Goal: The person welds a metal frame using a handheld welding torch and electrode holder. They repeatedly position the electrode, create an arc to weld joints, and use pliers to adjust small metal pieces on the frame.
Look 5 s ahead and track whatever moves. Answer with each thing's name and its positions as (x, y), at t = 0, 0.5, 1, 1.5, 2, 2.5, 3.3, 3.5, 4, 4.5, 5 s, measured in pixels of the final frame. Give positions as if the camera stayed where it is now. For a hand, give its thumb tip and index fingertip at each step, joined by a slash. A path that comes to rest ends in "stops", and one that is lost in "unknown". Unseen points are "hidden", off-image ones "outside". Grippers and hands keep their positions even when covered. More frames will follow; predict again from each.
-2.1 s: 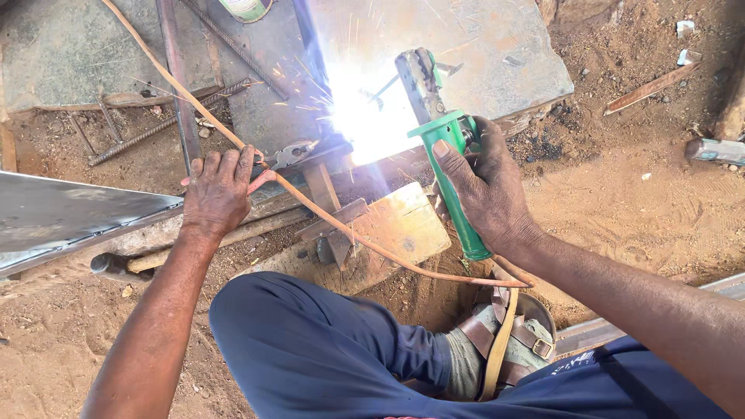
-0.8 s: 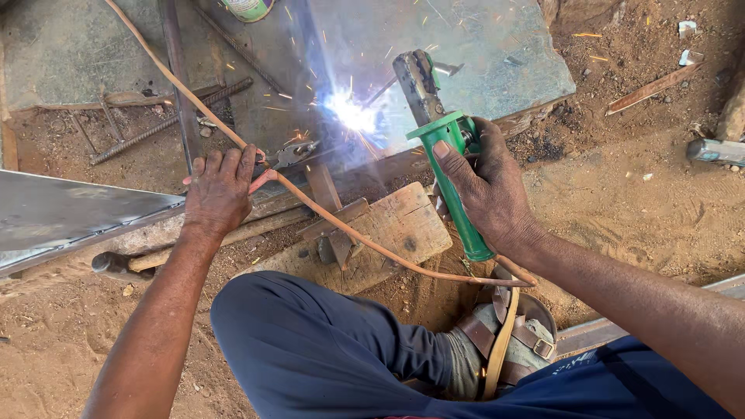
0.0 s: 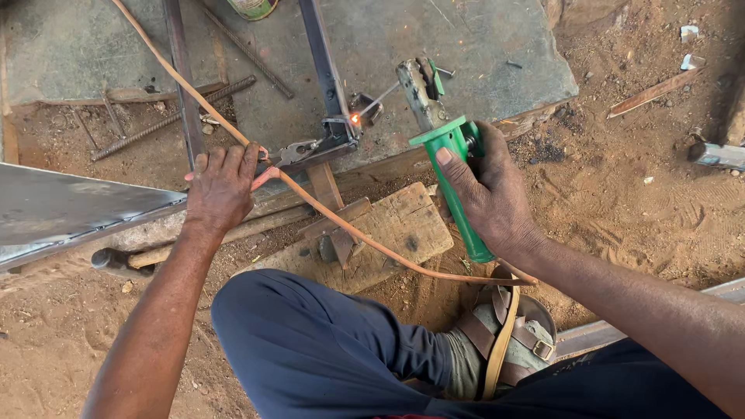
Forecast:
green electrode holder: (449, 161) (446, 160) (477, 117) (492, 123) (460, 118) (446, 112) (455, 143) (432, 139) (404, 129) (393, 128) (404, 134)
pink-handled pliers: (277, 158) (276, 158) (276, 157) (289, 163) (284, 164) (272, 159) (287, 141) (285, 137) (273, 131) (264, 129) (272, 132)
dark metal bracket with bolt: (338, 128) (337, 128) (336, 129) (338, 120) (339, 111) (330, 102) (338, 119) (333, 116) (320, 108) (309, 110) hidden
left hand: (244, 178)/(253, 144) (244, 180)/(252, 144) (242, 180)/(253, 142) (279, 205)/(280, 164) (284, 210)/(288, 172) (273, 204)/(279, 170) (265, 144)/(284, 117) (270, 147)/(280, 108) (264, 142)/(267, 98) (251, 142)/(253, 96) (254, 144)/(260, 101)
right hand: (443, 154)/(465, 124) (440, 156)/(462, 125) (474, 119)/(495, 83) (488, 120)/(508, 83) (457, 127)/(481, 77) (440, 126)/(471, 61) (446, 152)/(478, 97) (421, 147)/(454, 95) (391, 135)/(429, 86) (380, 134)/(421, 80) (392, 142)/(432, 89)

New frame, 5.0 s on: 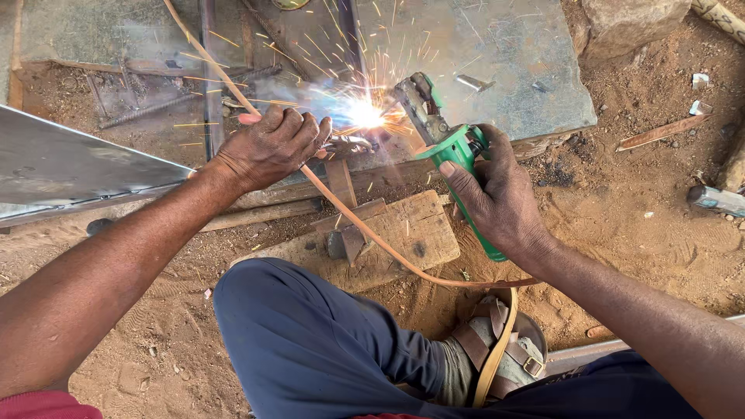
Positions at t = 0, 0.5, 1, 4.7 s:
pink-handled pliers: (331, 145) (331, 147) (332, 149) (359, 160)
left hand: (312, 154)/(326, 118) (308, 154)/(325, 121) (308, 157)/(325, 124) (367, 184)/(359, 150)
right hand: (447, 170)/(481, 129) (445, 173)/(481, 130) (444, 176)/(474, 135) (419, 105)/(434, 78)

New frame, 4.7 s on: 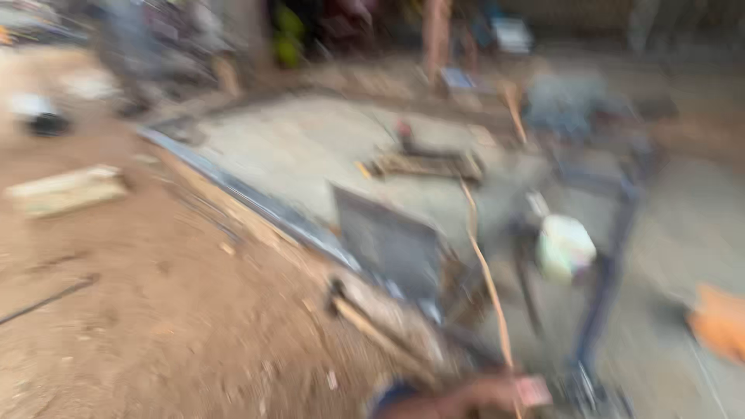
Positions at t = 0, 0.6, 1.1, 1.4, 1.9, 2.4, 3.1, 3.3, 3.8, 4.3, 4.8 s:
pink-handled pliers: (533, 390) (524, 399) (502, 397) stops
dark metal bracket with bolt: hidden (593, 414) (582, 411) (581, 409) hidden hidden (576, 405) (580, 405) (578, 407) (576, 409) (585, 408)
left hand: (526, 416)/(538, 383) (493, 413)/(512, 385) (476, 408)/(494, 379) (476, 410)/(492, 380) (480, 409)/(497, 382) (479, 410)/(499, 384) (481, 409)/(497, 386) (481, 408)/(499, 387) (487, 409)/(507, 393) (476, 410)/(495, 384) (483, 410)/(503, 391)
right hand: (726, 358)/(734, 358) outside outside outside outside outside outside outside outside outside outside

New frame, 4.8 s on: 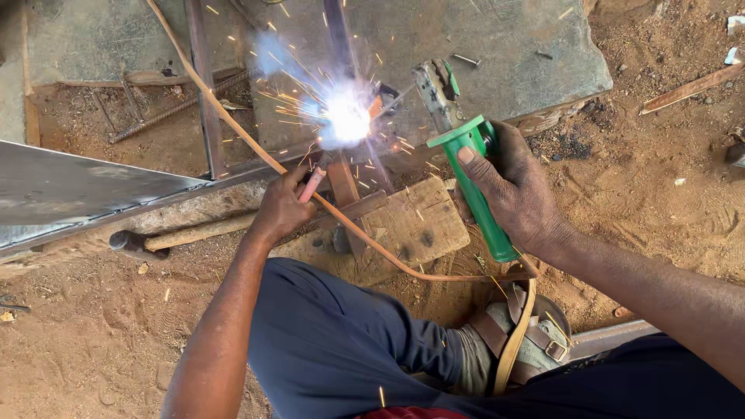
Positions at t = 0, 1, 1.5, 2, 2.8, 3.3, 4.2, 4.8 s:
green electrode holder: (468, 158) (467, 163) (464, 166) (462, 175) (439, 155) (426, 161) stops
pink-handled pliers: (319, 171) (319, 174) (319, 174) (318, 181) (305, 167) stops
dark metal bracket with bolt: (374, 111) (380, 109) (383, 108) (374, 108) (358, 107) hidden hidden hidden
left hand: (311, 203)/(313, 167) (308, 209)/(308, 168) (308, 211)/(308, 170) (307, 208)/(310, 172) (291, 205)/(294, 168) (292, 203)/(297, 175) stops
right hand: (464, 153)/(472, 131) (464, 160)/(472, 139) (462, 163)/(473, 142) (460, 173)/(470, 149) (429, 159)/(460, 112) (418, 163)/(448, 119) (417, 166)/(443, 126) (409, 166)/(437, 123)

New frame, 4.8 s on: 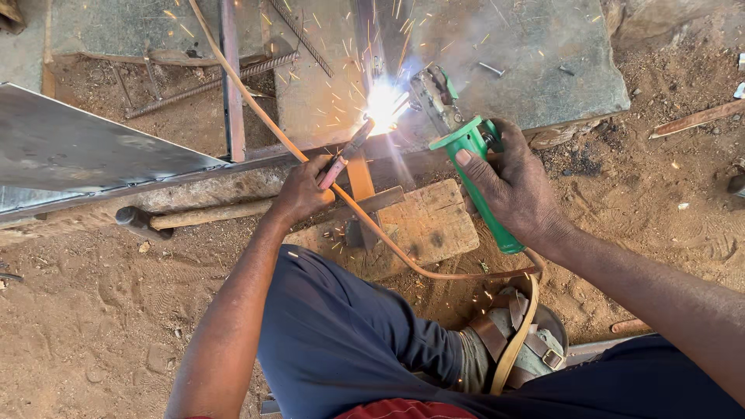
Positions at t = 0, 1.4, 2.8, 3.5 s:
green electrode holder: (468, 156) (482, 136) outside outside
pink-handled pliers: (340, 161) (338, 157) (475, 116) (464, 205)
dark metal bracket with bolt: hidden (382, 122) (460, 100) (459, 100)
left hand: (329, 191)/(333, 164) (327, 193)/(328, 162) (488, 126)/(487, 133) (473, 242)/(468, 230)
right hand: (461, 157)/(482, 124) (473, 139)/(494, 96) outside outside

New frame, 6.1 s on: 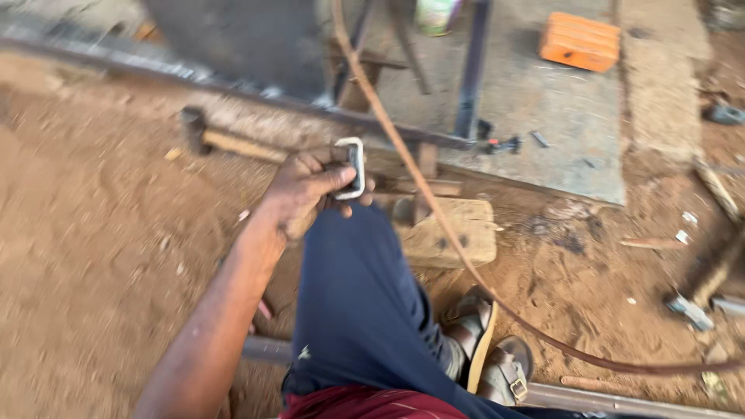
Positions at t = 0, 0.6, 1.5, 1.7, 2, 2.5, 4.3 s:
green electrode holder: hidden outside (741, 328) (723, 339) (726, 302) (735, 274) hidden
pink-handled pliers: (261, 308) (261, 308) (261, 308) (261, 308) (261, 308) (261, 308) (231, 281)
shiny U-shaped metal bracket: (354, 168) (446, 136) (438, 128) (438, 128) (438, 128) (448, 120) (470, 132)
left hand: (349, 172)/(357, 166) (444, 134)/(443, 127) (319, 130)/(318, 136) (279, 179)/(278, 179) (402, 123)/(407, 109) (421, 122)/(427, 125) (254, 285)/(224, 292)
right hand: outside outside/(744, 299) outside/(721, 322) (736, 312)/(720, 318) outside/(708, 295) outside/(701, 267) outside/(721, 262)

